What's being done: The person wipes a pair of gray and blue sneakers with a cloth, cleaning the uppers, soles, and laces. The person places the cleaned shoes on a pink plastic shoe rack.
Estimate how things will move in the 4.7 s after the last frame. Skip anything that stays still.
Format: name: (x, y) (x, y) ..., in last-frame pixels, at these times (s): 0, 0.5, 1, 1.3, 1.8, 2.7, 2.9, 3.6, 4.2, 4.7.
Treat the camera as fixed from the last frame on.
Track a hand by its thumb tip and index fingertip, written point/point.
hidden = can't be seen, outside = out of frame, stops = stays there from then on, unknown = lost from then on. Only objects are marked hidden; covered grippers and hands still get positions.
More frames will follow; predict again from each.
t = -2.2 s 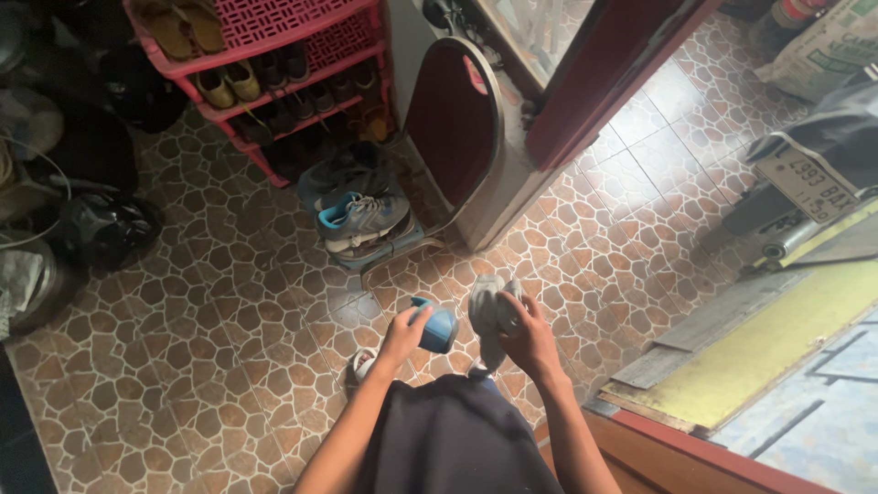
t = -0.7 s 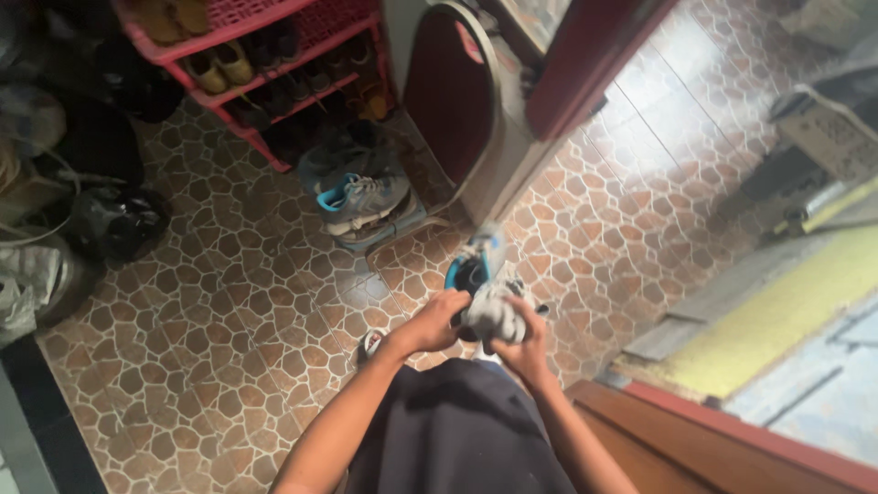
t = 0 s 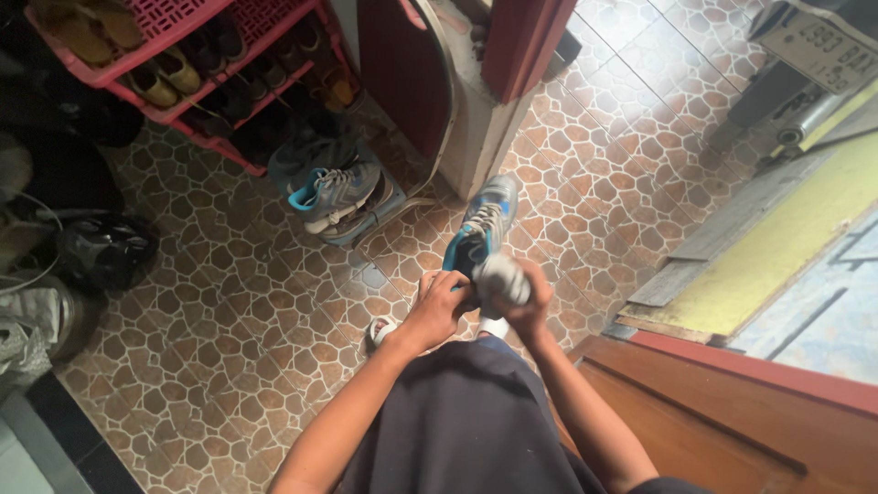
gray and blue sneaker: (481, 231) (445, 223) (456, 239) (454, 251) (456, 251) (460, 248) (461, 254) (468, 250) (484, 256) (480, 269)
gray cloth: (502, 281) (470, 299) (490, 242) (456, 299) (476, 270) (491, 249) (478, 261) (481, 256) (487, 291) (511, 288)
left hand: (465, 307)/(473, 298) (441, 292)/(443, 272) (450, 308)/(448, 286) (443, 306)/(433, 292) (450, 305)/(435, 292) (456, 297)/(435, 291) (454, 298)/(427, 297) (459, 293)/(439, 287) (474, 278)/(446, 284) (467, 292)/(446, 290)
right hand: (494, 288)/(515, 264) (470, 308)/(482, 280) (487, 253)/(502, 224) (459, 316)/(457, 283) (473, 286)/(477, 257) (483, 255)/(490, 235) (477, 269)/(483, 249) (477, 267)/(490, 256) (486, 285)/(497, 276) (503, 265)/(513, 257)

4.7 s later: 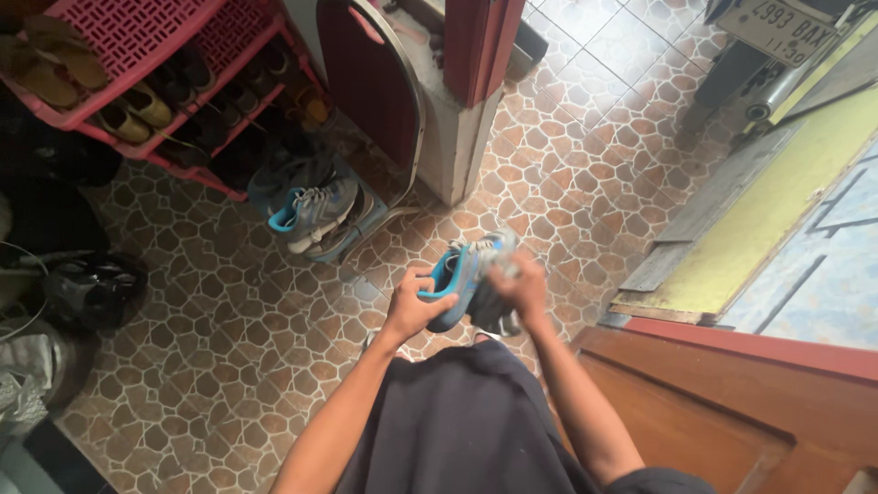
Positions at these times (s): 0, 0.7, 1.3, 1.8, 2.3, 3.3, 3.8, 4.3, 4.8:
gray and blue sneaker: (464, 279) (467, 272) (439, 262) (406, 289) (369, 289) (444, 261) (464, 257) (446, 259) (411, 246)
gray cloth: (497, 295) (513, 277) (458, 310) (447, 289) (443, 280) (464, 329) (472, 325) (463, 329) (463, 285)
left hand: (453, 302)/(433, 303) (452, 292)/(436, 299) (443, 285)/(427, 287) (424, 294)/(415, 284) (410, 286)/(412, 280) (456, 299)/(460, 285) (466, 312)/(450, 265) (448, 298)/(410, 284) (410, 291)/(420, 284)
right hand: (487, 273)/(496, 264) (512, 262)/(519, 256) (460, 313)/(463, 290) (443, 297)/(454, 271) (436, 288)/(447, 268) (500, 270)/(456, 284) (512, 275)/(478, 271) (469, 298)/(467, 288) (454, 298)/(467, 257)

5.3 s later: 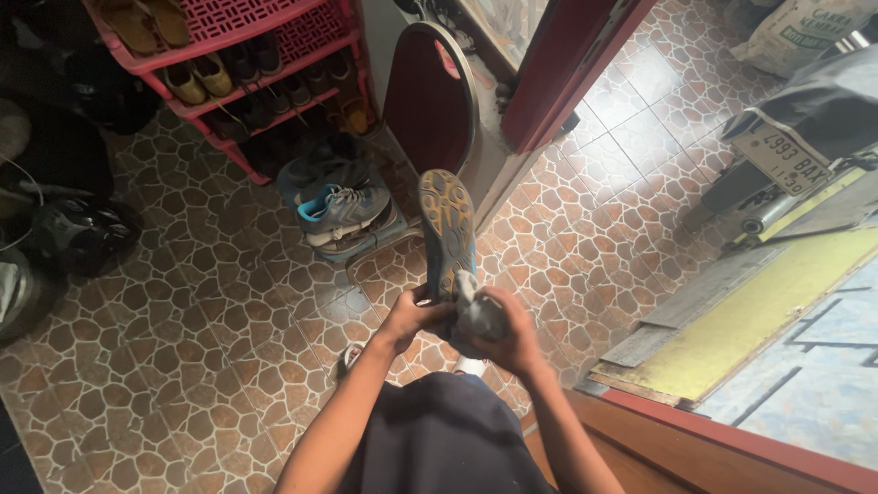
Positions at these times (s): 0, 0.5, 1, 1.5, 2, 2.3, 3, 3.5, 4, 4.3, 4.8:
gray and blue sneaker: (447, 240) (501, 288) (496, 262) (493, 255) (486, 267) (490, 282) (483, 267) (476, 276) (497, 288) (467, 284) (462, 293)
gray cloth: (479, 316) (563, 285) (480, 315) (511, 292) (501, 312) (463, 304) (493, 313) (513, 312) (472, 328) (487, 333) (506, 318)
left hand: (449, 308)/(449, 289) (473, 348)/(462, 293) (460, 315)/(447, 262) (464, 308)/(444, 259) (435, 298)/(441, 262) (436, 304)/(447, 273) (435, 305)/(431, 267) (417, 304)/(432, 273) (436, 305)/(450, 285) (421, 307)/(437, 289) (421, 313)/(436, 295)
right hand: (471, 337)/(486, 293) (568, 250)/(605, 242) (471, 313)/(502, 298) (496, 290)/(533, 276) (539, 270)/(564, 248) (454, 316)/(465, 290) (492, 317)/(533, 301) (504, 317)/(530, 294) (461, 330)/(474, 309) (522, 299)/(534, 283) (507, 296)/(520, 274)

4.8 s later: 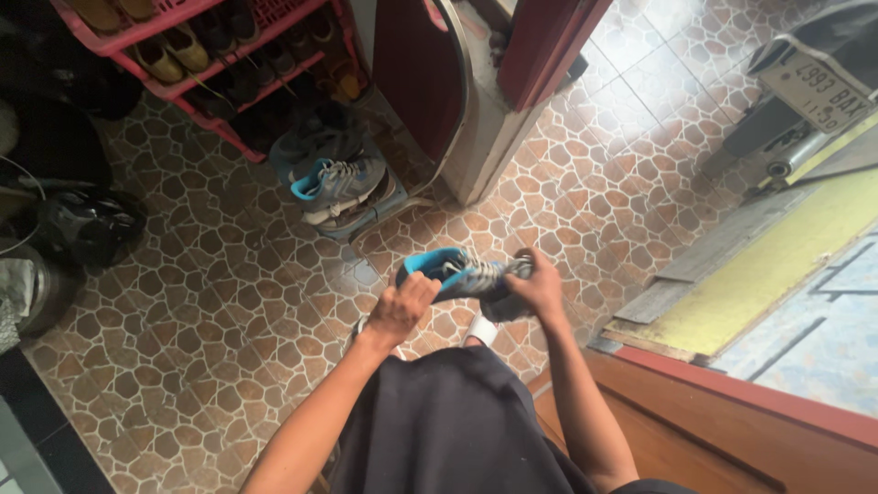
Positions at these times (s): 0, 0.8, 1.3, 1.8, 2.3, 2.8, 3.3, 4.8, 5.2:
gray and blue sneaker: (461, 273) (482, 248) (503, 258) (472, 248) (440, 278) (436, 285) (442, 280) (345, 259) (321, 266)
gray cloth: (509, 295) (476, 300) (482, 329) (489, 296) (479, 298) (464, 267) (480, 258) (427, 246) (417, 276)
left hand: (420, 296)/(434, 277) (451, 301)/(432, 261) (472, 317)/(449, 269) (464, 295)/(444, 254) (413, 308)/(414, 268) (421, 306)/(426, 275) (430, 302)/(427, 265) (351, 259)/(351, 258) (312, 268)/(313, 270)
right hand: (509, 272)/(521, 248) (496, 280)/(505, 268) (487, 286)/(485, 273) (481, 287)/(482, 263) (511, 246)/(503, 234) (462, 283)/(469, 249) (481, 259)/(503, 242) (448, 259)/(458, 243) (421, 262)/(431, 239)

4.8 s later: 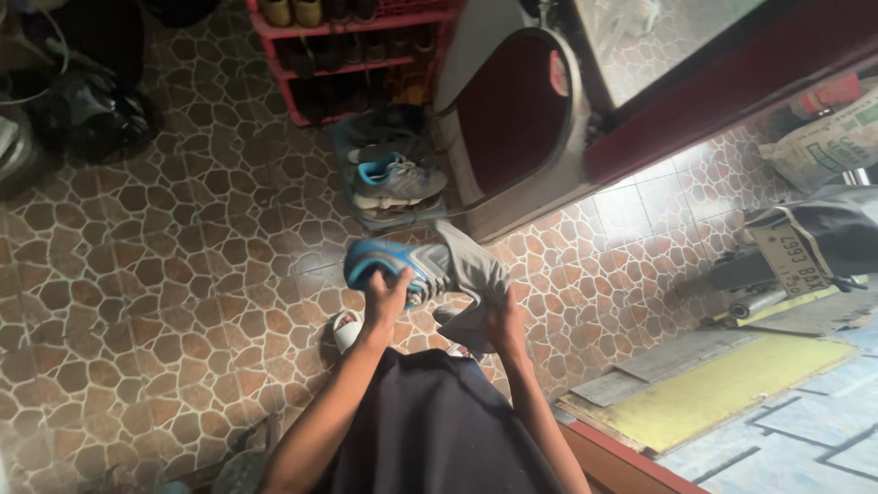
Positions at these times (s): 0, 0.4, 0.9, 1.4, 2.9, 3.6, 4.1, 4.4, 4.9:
gray and blue sneaker: (402, 269) (376, 267) (385, 277) (429, 341) (431, 290) (398, 267) (421, 271) (449, 297) (452, 307)
gray cloth: (475, 281) (465, 308) (432, 335) (477, 380) (400, 351) (428, 330) (461, 359) (469, 377) (456, 421)
left hand: (410, 271)/(406, 269) (370, 266)/(365, 268) (400, 291)/(387, 294) (434, 359)/(427, 363) (415, 319)/(427, 303) (413, 299)/(436, 297) (418, 298)/(439, 306) (440, 334)/(454, 340) (447, 362)/(468, 355)
right hand: (492, 301)/(504, 288) (475, 296)/(490, 278) (451, 322)/(464, 297) (483, 400)/(489, 383) (450, 325)/(460, 323) (472, 302)/(469, 305) (490, 312)/(489, 321) (476, 335)/(486, 348) (465, 363)/(468, 380)

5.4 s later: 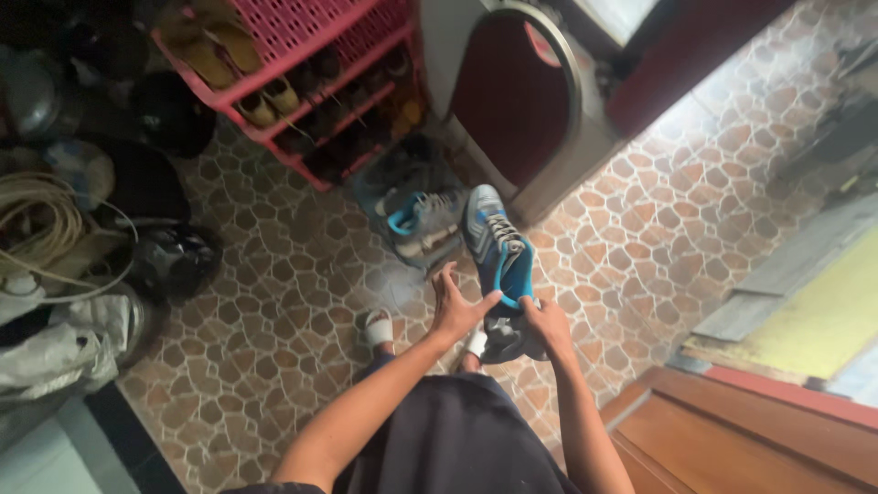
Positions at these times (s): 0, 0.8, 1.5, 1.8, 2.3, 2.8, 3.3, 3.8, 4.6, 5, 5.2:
gray and blue sneaker: (499, 247) (331, 197) (392, 79) (396, 83) (391, 96) (398, 96) hidden hidden hidden hidden hidden
gray and blue sneaker: (427, 220) (427, 220) (427, 220) (427, 220) (427, 220) (427, 220) (427, 220) (427, 220) (446, 198) (431, 198) (426, 157)
gray cloth: (510, 338) (354, 277) (379, 149) (377, 155) (379, 136) (391, 133) (368, 135) (376, 127) (355, 155) (324, 156) (321, 153)
left hand: (494, 294)/(451, 263) (342, 226)/(314, 218) (363, 122)/(368, 125) (371, 131)/(374, 154) (377, 122)/(368, 143) (382, 114)/(381, 136) (376, 114)/(377, 132) (378, 113)/(367, 134) (358, 156)/(350, 155) (320, 156)/(318, 161) (317, 151)/(313, 157)
right hand: (524, 297)/(528, 306) (354, 228)/(373, 235) (395, 105)/(406, 115) (392, 102)/(394, 111) (392, 102)/(404, 101) (402, 89)/(410, 77) (399, 47)/(401, 34) (409, 77)/(405, 69) (427, 216)/(456, 224) (407, 221)/(431, 216) (402, 195)/(423, 177)

